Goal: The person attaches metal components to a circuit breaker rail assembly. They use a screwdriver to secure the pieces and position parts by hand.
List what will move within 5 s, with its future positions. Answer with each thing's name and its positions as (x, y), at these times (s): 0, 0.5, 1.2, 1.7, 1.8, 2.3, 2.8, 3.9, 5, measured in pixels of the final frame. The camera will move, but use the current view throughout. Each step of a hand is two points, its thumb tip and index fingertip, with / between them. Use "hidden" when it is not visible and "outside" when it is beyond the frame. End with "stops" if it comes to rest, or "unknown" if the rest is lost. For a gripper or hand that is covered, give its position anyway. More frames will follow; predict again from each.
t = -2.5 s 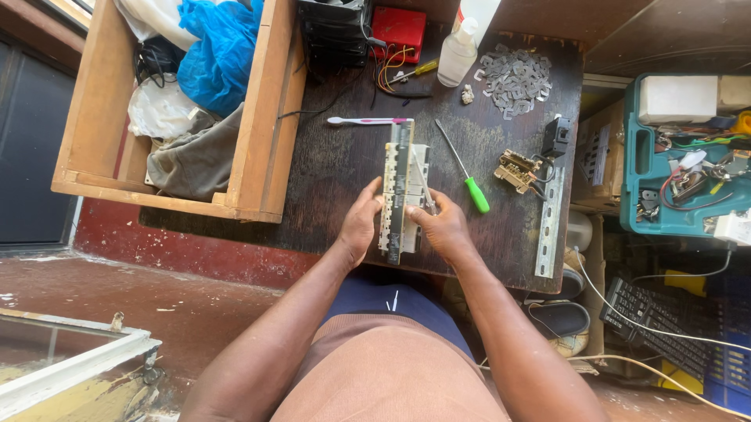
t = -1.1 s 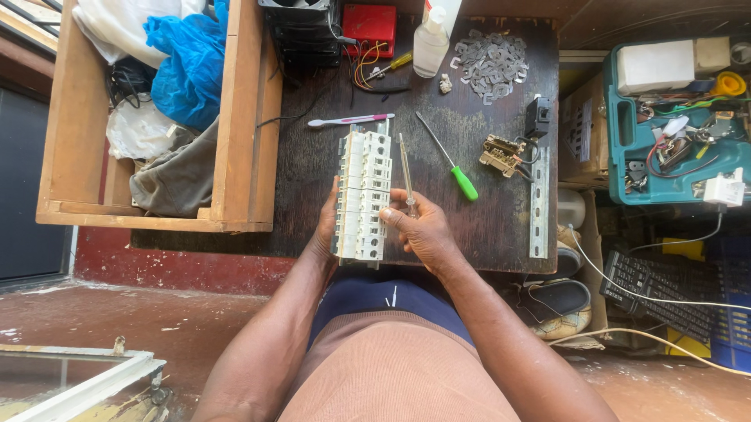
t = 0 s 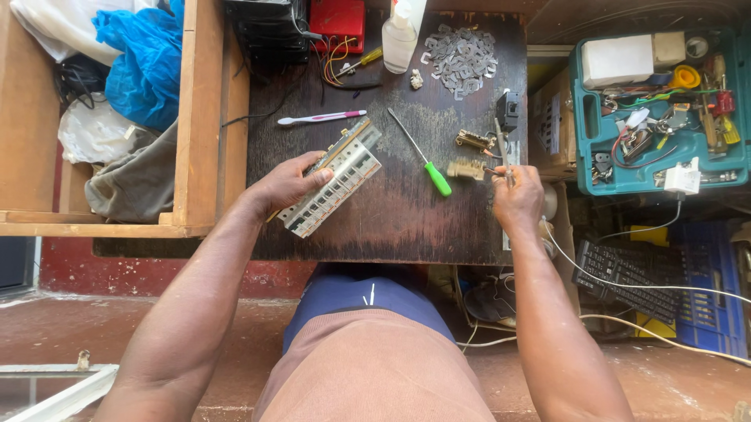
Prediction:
white circuit breaker rail assembly: (332, 179) (336, 177) (333, 185) (330, 181) (331, 180) (336, 174) (331, 179) (348, 176) (349, 169)
clear-handled tester screwdriver: (503, 155) (491, 159) (438, 166) (429, 159) (436, 160) (454, 175) (446, 185) (408, 209) (398, 200)
brass terminal block with black wire: (466, 170) (438, 184) (417, 197) (406, 203) (403, 210) (402, 214) (398, 223) (366, 247) (365, 241)
left hand: (330, 172)/(328, 156) (341, 177)/(340, 151) (341, 196)/(344, 161) (353, 206)/(334, 151) (350, 212)/(333, 152) (345, 187)/(335, 146) (340, 178)/(327, 170) (345, 164)/(311, 161) (358, 182)/(346, 168)
right hand: (497, 178)/(499, 173) (471, 183)/(475, 179) (434, 185)/(436, 175) (427, 184)/(427, 179) (431, 186)/(430, 181) (439, 202)/(432, 200) (433, 208)/(427, 206) (398, 233)/(393, 232) (388, 227)/(386, 224)

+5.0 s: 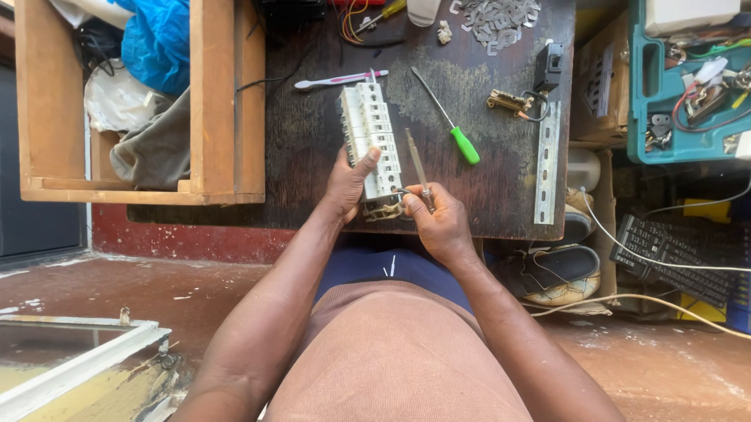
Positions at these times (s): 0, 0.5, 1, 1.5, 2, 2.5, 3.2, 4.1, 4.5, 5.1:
white circuit breaker rail assembly: (370, 138) (379, 137) (383, 136) (387, 137) (390, 140) (374, 136) (353, 129) stops
clear-handled tester screwdriver: (419, 170) (434, 166) (433, 166) (437, 163) (441, 163) (415, 167) (383, 173) (391, 169) (389, 172) (384, 171)
brass terminal block with black wire: (384, 211) (386, 211) (392, 208) (399, 211) (400, 207) (371, 203) (332, 190) (343, 186) (341, 188) (335, 182)
left hand: (377, 151)/(367, 138) (401, 153)/(350, 134) (408, 157)/(347, 133) (417, 157)/(353, 133) (398, 224)/(387, 172) (368, 218)/(356, 160) (325, 196)/(317, 180) (338, 191)/(320, 174) (335, 192)/(321, 171) (330, 183)/(319, 165)
right hand: (408, 197)/(406, 195) (417, 193)/(415, 192) (422, 191)/(419, 188) (424, 187)/(426, 187) (427, 187)/(434, 191) (407, 195)/(410, 196) (373, 199)/(376, 192) (376, 194)/(382, 194) (373, 199)/(379, 199) (369, 194)/(376, 191)

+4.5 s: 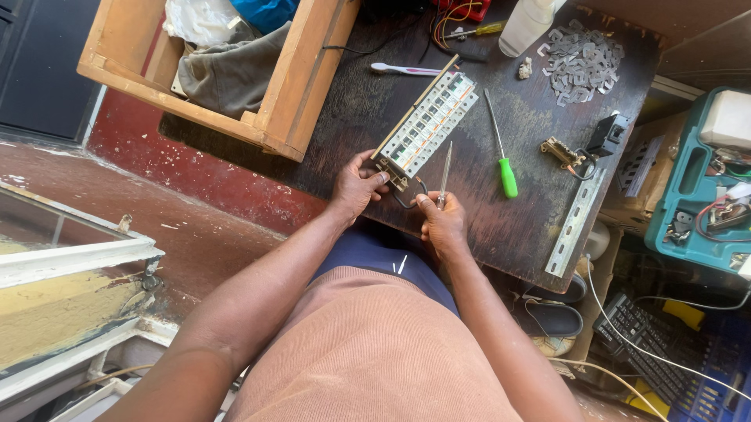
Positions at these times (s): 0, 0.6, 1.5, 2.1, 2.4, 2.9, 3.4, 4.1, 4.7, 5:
clear-handled tester screwdriver: (445, 177) (438, 174) (438, 177) (439, 177) (427, 175) (422, 173) (429, 172) (437, 170) (435, 166) (437, 162)
left hand: (385, 176)/(376, 152) (383, 167)/(377, 146) (384, 177)/(367, 147) (384, 178)/(382, 165) (384, 184)/(384, 169) (390, 184)/(391, 171) (387, 178)/(385, 164) (384, 173)/(377, 155) (379, 164)/(373, 139) (380, 163)/(374, 140)
right hand: (420, 196)/(425, 199) (416, 191)/(422, 190) (417, 197)/(421, 196) (424, 196)/(423, 193) (421, 196)/(416, 190) (417, 197)/(415, 194) (417, 192)/(417, 185) (415, 184)/(420, 182) (414, 181)/(417, 176) (417, 180)/(418, 175)

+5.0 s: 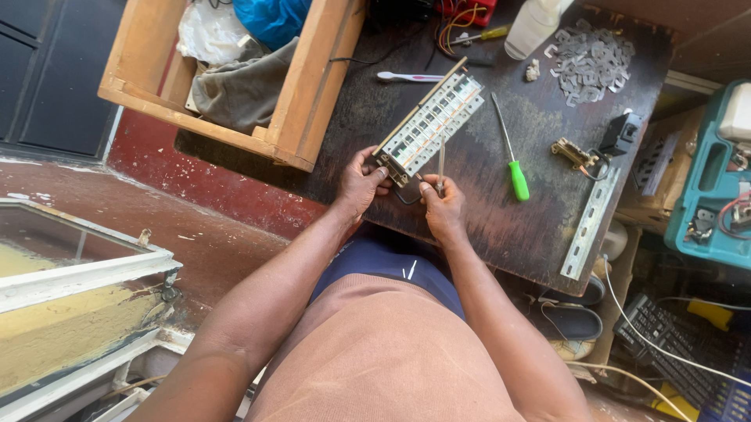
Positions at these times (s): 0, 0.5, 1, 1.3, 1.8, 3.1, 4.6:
white circuit breaker rail assembly: (432, 123) (434, 124) (436, 121) (439, 122) (449, 123) (450, 113) (443, 116)
clear-handled tester screwdriver: (441, 168) (440, 165) (439, 167) (445, 170) (445, 169) (450, 166) (456, 181)
brass terminal block with black wire: (391, 169) (392, 168) (392, 166) (393, 167) (400, 168) (404, 157) (402, 166)
left hand: (385, 170)/(379, 148) (387, 167)/(382, 148) (384, 165)/(381, 147) (388, 164)/(383, 149) (410, 196)/(396, 127) (422, 164)/(403, 127) (421, 204)/(390, 129)
right hand: (422, 186)/(423, 181) (422, 182)/(422, 178) (420, 185)/(422, 178) (423, 183)/(426, 178) (426, 184)/(426, 178) (428, 173)/(425, 173) (432, 185)/(441, 184)

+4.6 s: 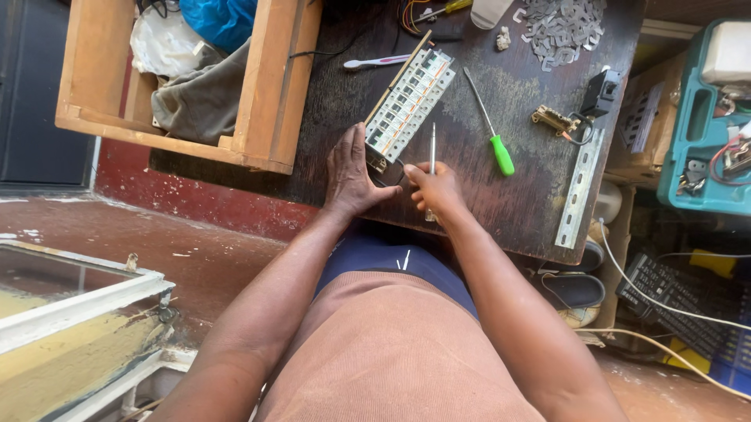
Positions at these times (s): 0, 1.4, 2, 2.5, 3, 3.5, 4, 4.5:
white circuit breaker rail assembly: (410, 103) (394, 106) stops
clear-handled tester screwdriver: (432, 168) (440, 172) (394, 142) (387, 134) (377, 131) hidden hidden hidden
right hand: (408, 175)/(417, 172) (449, 184)/(442, 170) (393, 147)/(403, 129) (379, 141)/(386, 122) (359, 142)/(390, 124) (352, 142)/(346, 126) (354, 142)/(369, 133) (355, 151)/(356, 132)

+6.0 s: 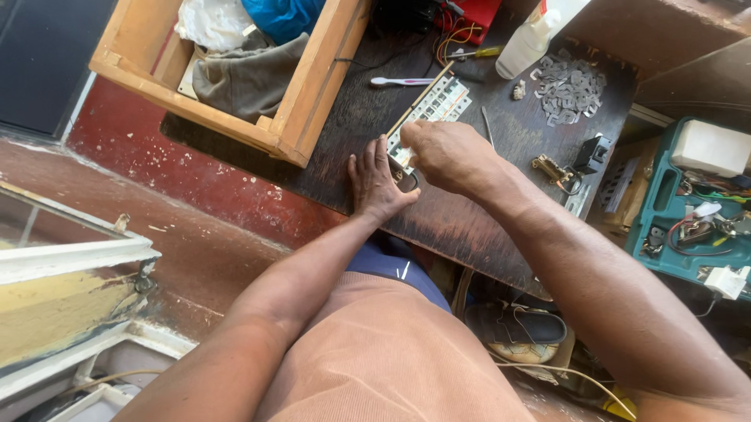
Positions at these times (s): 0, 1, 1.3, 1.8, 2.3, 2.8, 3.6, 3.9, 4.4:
white circuit breaker rail assembly: (426, 122) (425, 122) (426, 124) (425, 125) (424, 123) (429, 120) (411, 158) stops
clear-handled tester screwdriver: hidden hidden hidden hidden (482, 114) (565, 163) (556, 152) (543, 158) (513, 173)
brass terminal block with black wire: (395, 171) (396, 171) (395, 173) (396, 174) (387, 166) (392, 173) (351, 153) (352, 139) (358, 145)
brass terminal block with black wire: (550, 170) (550, 170) (550, 170) (550, 170) (550, 170) (550, 170) (545, 181) (509, 180) (473, 196)
left hand: (417, 195)/(382, 133) (417, 195)/(380, 134) (416, 195)/(381, 135) (417, 196)/(380, 135) (409, 165)/(380, 121) (436, 151)/(415, 86) (393, 173)/(434, 131) (449, 160)/(453, 144) (458, 208)/(461, 210)
right hand: (401, 156)/(414, 144) (420, 151)/(432, 162) (418, 160)/(440, 168) (427, 143)/(437, 157) (503, 137)/(491, 133) (538, 183)/(543, 183) (550, 177)/(553, 176) (519, 183)/(516, 185) (491, 192)/(488, 193)

